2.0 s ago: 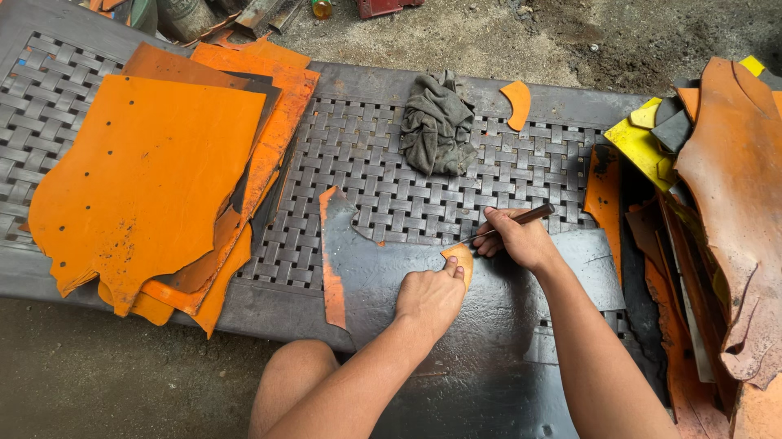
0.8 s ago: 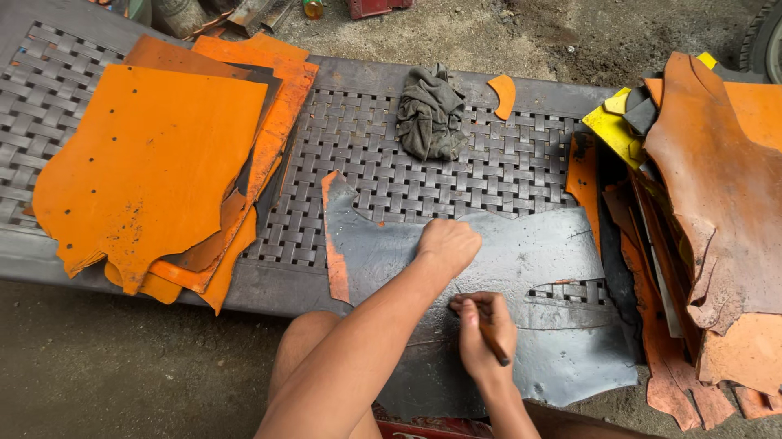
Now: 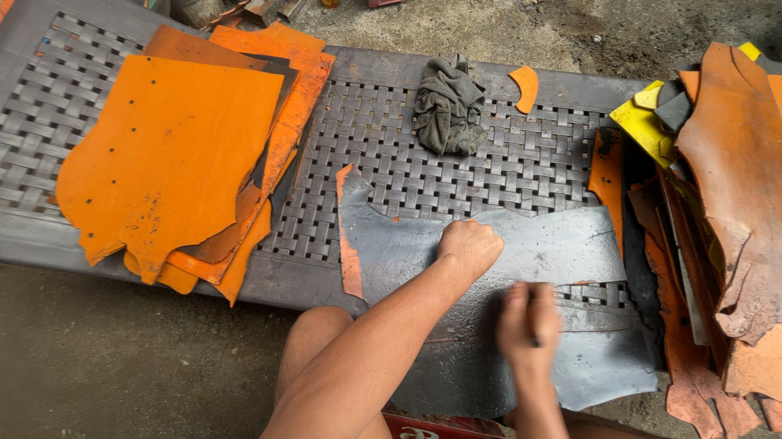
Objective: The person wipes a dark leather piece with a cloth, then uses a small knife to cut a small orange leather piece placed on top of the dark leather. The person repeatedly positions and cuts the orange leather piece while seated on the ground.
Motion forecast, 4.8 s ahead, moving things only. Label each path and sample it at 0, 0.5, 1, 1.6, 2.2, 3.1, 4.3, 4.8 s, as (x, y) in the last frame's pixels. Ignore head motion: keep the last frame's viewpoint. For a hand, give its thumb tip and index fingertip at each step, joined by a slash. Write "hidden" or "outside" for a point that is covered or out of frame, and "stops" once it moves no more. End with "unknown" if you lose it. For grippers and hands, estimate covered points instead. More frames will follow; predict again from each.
small curved orange leather piece: hidden (471, 248) (470, 266) (469, 260) (470, 251) (471, 251) (470, 250) (472, 262)
wooden-handled pointed knife: (533, 324) (498, 206) (475, 211) (439, 214) (496, 188) (508, 215) (530, 199) (463, 216)
left hand: (475, 251)/(475, 254) (500, 265)/(494, 267) (487, 261)/(483, 262) (501, 270)/(490, 260) (484, 266)/(479, 239) (497, 270)/(488, 236) (489, 274)/(483, 259) (497, 276)/(491, 273)
right hand: (517, 281)/(520, 287) (461, 209)/(463, 210) (452, 228)/(465, 244) (422, 218)/(445, 216) (471, 189)/(478, 207) (485, 235)/(490, 213) (498, 191)/(494, 192) (441, 232)/(460, 239)

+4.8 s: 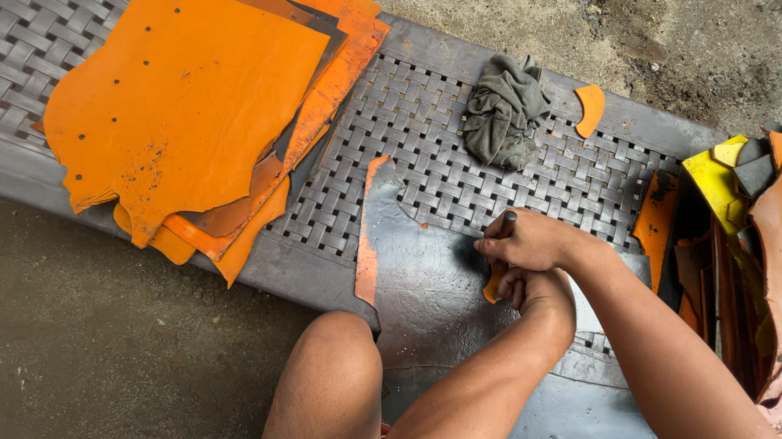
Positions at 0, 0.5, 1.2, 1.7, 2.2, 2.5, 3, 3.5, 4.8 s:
small curved orange leather piece: (495, 280) (489, 286) (496, 269) (496, 269) (489, 266) (484, 283) (441, 320) (479, 338) (536, 270)
wooden-handled pointed knife: (505, 235) (478, 248) (532, 205) (532, 206) (661, 225) (616, 375) (541, 392) (555, 400) (555, 320)
left hand: (519, 300)/(514, 297) (521, 293)/(514, 275) (514, 291)/(510, 260) (517, 291)/(514, 270) (510, 285)/(506, 271) (477, 339)/(467, 333) (428, 354)/(422, 314) (456, 311)/(471, 302) (530, 293)/(528, 256)
right hand: (478, 248)/(495, 259) (454, 251)/(467, 248) (507, 198)/(510, 220) (506, 198)/(509, 221) (628, 199)/(617, 222) (595, 349)/(601, 345) (527, 373)/(543, 364) (547, 378)/(555, 367) (530, 303)/(541, 286)

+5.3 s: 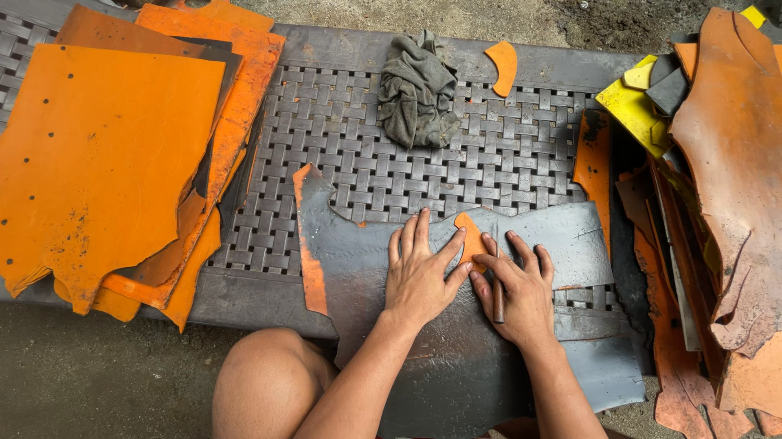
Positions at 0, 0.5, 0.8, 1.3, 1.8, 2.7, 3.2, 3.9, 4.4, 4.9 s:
small curved orange leather piece: (470, 241) (471, 242) (470, 243) (469, 242) (469, 242) (473, 243) (472, 243) (470, 239) (481, 269) (457, 217)
wooden-handled pointed knife: (499, 287) (498, 287) (498, 287) (498, 287) (495, 285) (529, 213) (521, 214) (556, 318) (510, 310) (603, 306)
left hand: (470, 265)/(464, 234) (471, 265)/(463, 233) (443, 258)/(460, 233) (443, 256)/(461, 234) (450, 254)/(460, 229) (455, 261)/(465, 233) (453, 259)/(466, 233) (459, 250)/(456, 252) (473, 242)/(474, 243) (481, 248)/(483, 249)
right hand: (471, 275)/(478, 258) (471, 276)/(479, 257) (471, 276)/(478, 257) (469, 276)/(476, 257) (469, 275)/(476, 257) (509, 195)/(496, 207) (497, 203)/(487, 214) (534, 285)/(510, 290) (489, 287)/(477, 291) (580, 264)/(569, 276)

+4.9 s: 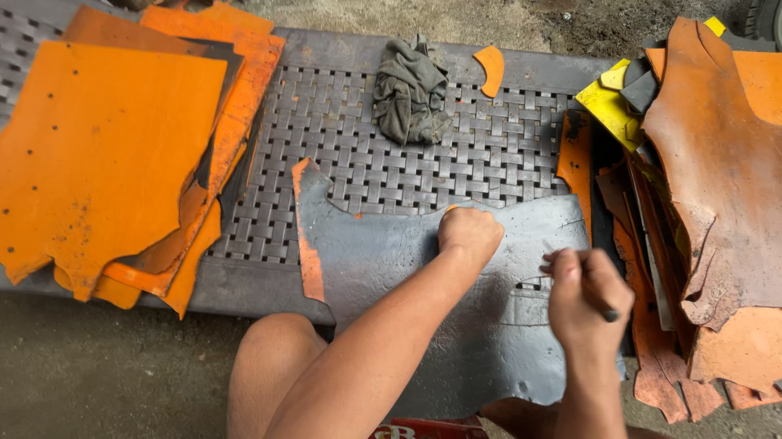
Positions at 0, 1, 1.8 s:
small curved orange leather piece: (451, 210) (460, 248) (462, 236)
wooden-handled pointed knife: (586, 289) (461, 197) (460, 164)
left hand: (473, 239)/(475, 241) (481, 247)/(473, 234) (474, 240)/(470, 220)
right hand: (565, 250)/(556, 262) (437, 216)/(451, 230) (432, 174)/(446, 191)

